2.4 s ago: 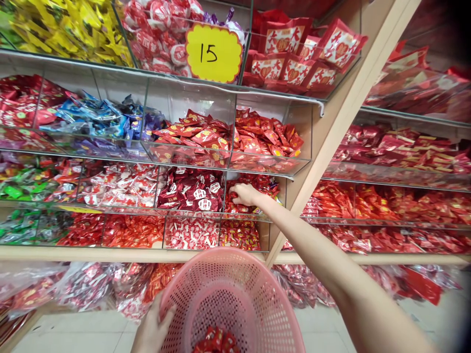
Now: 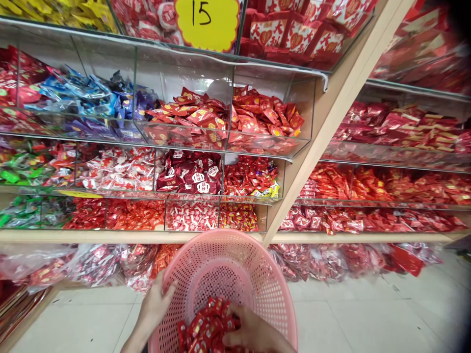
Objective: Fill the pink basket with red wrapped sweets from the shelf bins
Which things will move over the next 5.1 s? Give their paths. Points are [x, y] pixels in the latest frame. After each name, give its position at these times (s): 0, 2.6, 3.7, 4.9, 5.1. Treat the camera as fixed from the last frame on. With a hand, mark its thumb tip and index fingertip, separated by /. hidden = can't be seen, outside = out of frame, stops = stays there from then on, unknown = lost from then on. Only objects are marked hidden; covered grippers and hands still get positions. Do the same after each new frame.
right hand: [229, 348]/[220, 328] [231, 293]/[232, 303] [232, 318]/[237, 320] outside [251, 352]/outside

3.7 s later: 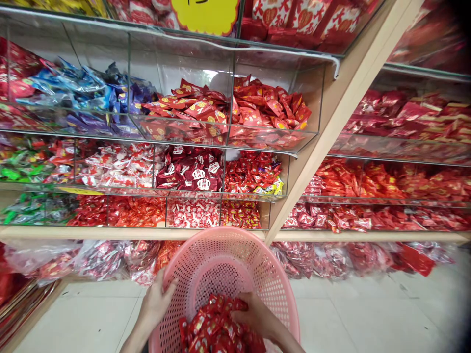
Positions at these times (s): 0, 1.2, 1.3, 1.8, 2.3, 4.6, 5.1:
pink plastic basket: [224, 292] [224, 291] [224, 292] [224, 291] [227, 283] hidden [229, 269]
right hand: [233, 316]/[238, 318] outside [252, 350]/outside [257, 344]/[247, 341] [257, 270]/[255, 266] [227, 190]/[222, 169] [228, 190]/[224, 164]

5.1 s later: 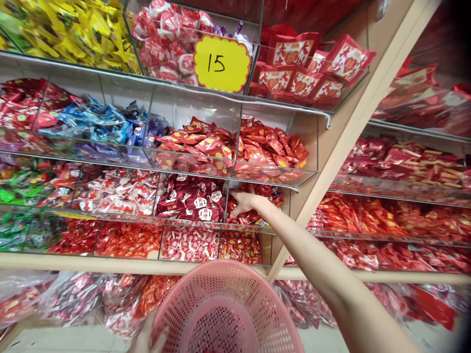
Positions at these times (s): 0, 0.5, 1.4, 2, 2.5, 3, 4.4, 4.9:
handful of red wrapped sweets: hidden hidden hidden hidden hidden [236, 210] [236, 193] [239, 190]
right hand: [230, 220]/[227, 192] [230, 223]/[224, 195] [225, 225]/[224, 197] [223, 218]/[226, 198] [227, 215]/[225, 200] [226, 212]/[226, 197] [230, 192]/[230, 186] [232, 187]/[235, 184]

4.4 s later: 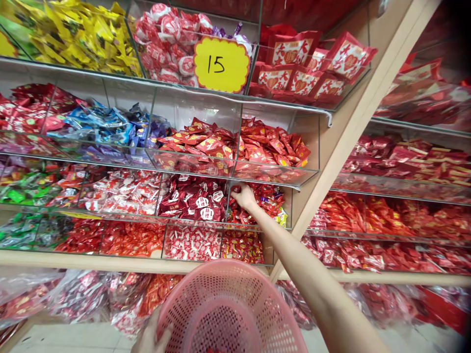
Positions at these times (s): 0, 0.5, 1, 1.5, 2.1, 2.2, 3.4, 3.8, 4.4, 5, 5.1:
pink plastic basket: [230, 316] [229, 315] [230, 316] [223, 345] outside stops
handful of red wrapped sweets: [238, 193] [240, 190] [251, 202] [263, 301] [236, 339] [235, 340] outside outside outside hidden hidden
left hand: [169, 323]/[167, 304] [168, 323]/[165, 308] [169, 323]/[166, 305] [164, 326]/[160, 303] [211, 344]/[212, 348] [221, 348]/outside outside outside [188, 340]/[190, 337] outside outside
right hand: [231, 192]/[232, 186] [234, 187]/[236, 184] [242, 186]/[245, 188] [256, 280]/[255, 279] [233, 330]/[231, 331] [230, 336]/[229, 336] outside outside outside outside outside

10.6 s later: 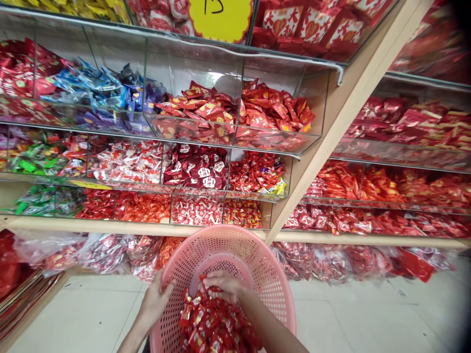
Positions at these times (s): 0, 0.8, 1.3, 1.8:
right hand: [203, 282]/[202, 283] [190, 300]/[192, 305] [207, 283]/[211, 275] [191, 297]/[195, 294]

